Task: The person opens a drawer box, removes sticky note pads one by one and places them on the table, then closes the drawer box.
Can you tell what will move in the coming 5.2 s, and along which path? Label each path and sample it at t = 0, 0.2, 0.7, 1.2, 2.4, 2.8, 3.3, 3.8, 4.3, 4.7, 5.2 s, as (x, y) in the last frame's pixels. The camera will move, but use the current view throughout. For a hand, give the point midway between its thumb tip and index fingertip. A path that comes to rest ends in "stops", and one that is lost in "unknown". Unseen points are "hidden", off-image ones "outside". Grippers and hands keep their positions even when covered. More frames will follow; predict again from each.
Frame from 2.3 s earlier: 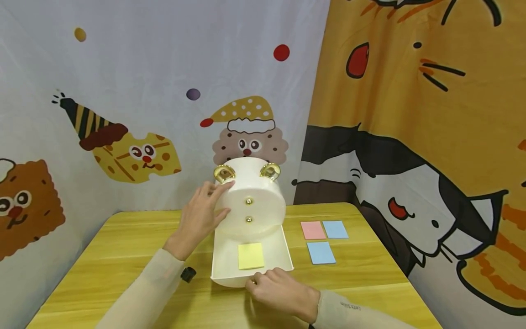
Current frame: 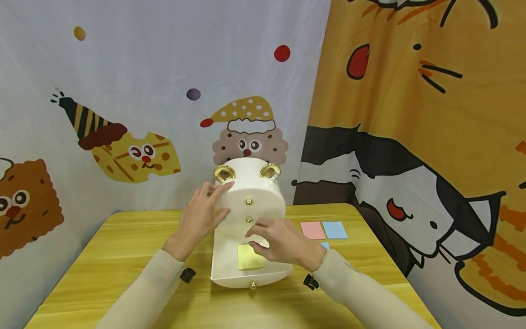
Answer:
right hand: (250, 243) (248, 241) (244, 244) (243, 254) (241, 267) (243, 268) (245, 268) (246, 267) (245, 265) (244, 262) (241, 259)

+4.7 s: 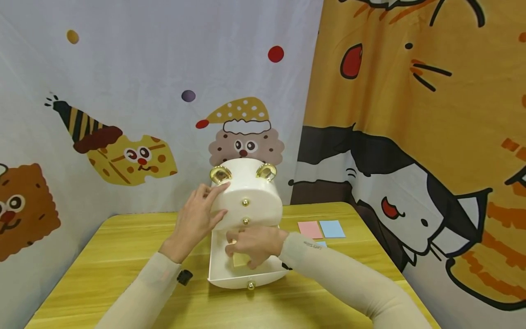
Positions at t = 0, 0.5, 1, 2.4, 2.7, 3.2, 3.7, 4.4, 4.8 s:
yellow sticky note pad: (242, 259) (240, 254) (243, 250) (275, 244) (283, 244) (298, 242) (313, 240) (324, 237) (327, 237)
right hand: (241, 263) (238, 259) (242, 256) (271, 249) (281, 248) (295, 245) (309, 242) (320, 240) (323, 240)

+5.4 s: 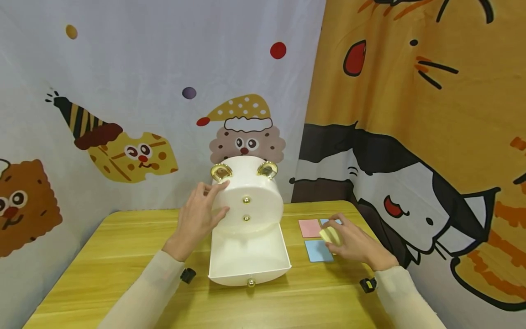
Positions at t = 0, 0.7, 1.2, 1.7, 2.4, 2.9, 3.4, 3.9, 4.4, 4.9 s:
yellow sticky note pad: (330, 236) (327, 237) (330, 239) (331, 241) (328, 242) (329, 243) (329, 243) (330, 244) (331, 243) (337, 248)
right hand: (326, 238) (331, 239) (333, 240) (335, 242) (336, 245) (336, 245) (336, 245) (336, 246) (335, 246) (337, 241)

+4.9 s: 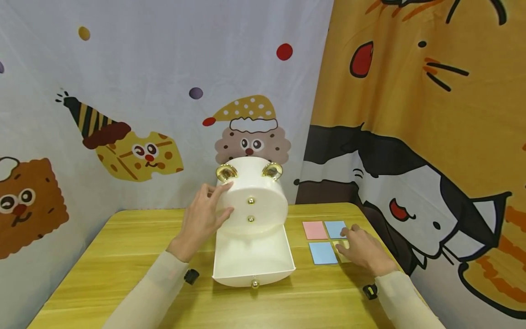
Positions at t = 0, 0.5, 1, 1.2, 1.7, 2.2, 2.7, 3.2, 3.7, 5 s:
right hand: (341, 243) (336, 242) (326, 241) (321, 241) (312, 244) (303, 247) (288, 259) (275, 273) (265, 285) (257, 293)

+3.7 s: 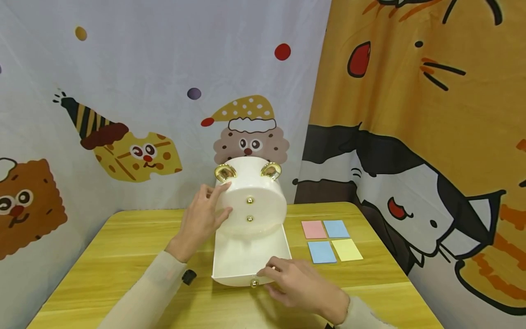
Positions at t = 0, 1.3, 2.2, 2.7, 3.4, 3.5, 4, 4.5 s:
white drawer with gold knob: (252, 259) (253, 258) (253, 255) (252, 250) (252, 243) (252, 242) (250, 237) (249, 234)
right hand: (264, 285) (256, 293) (257, 281) (256, 276) (255, 264) (254, 263) (252, 251) (251, 243)

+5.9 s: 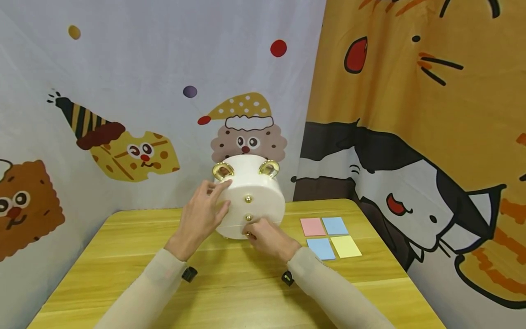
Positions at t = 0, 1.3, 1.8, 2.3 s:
right hand: (247, 237) (246, 240) (252, 239) (260, 236)

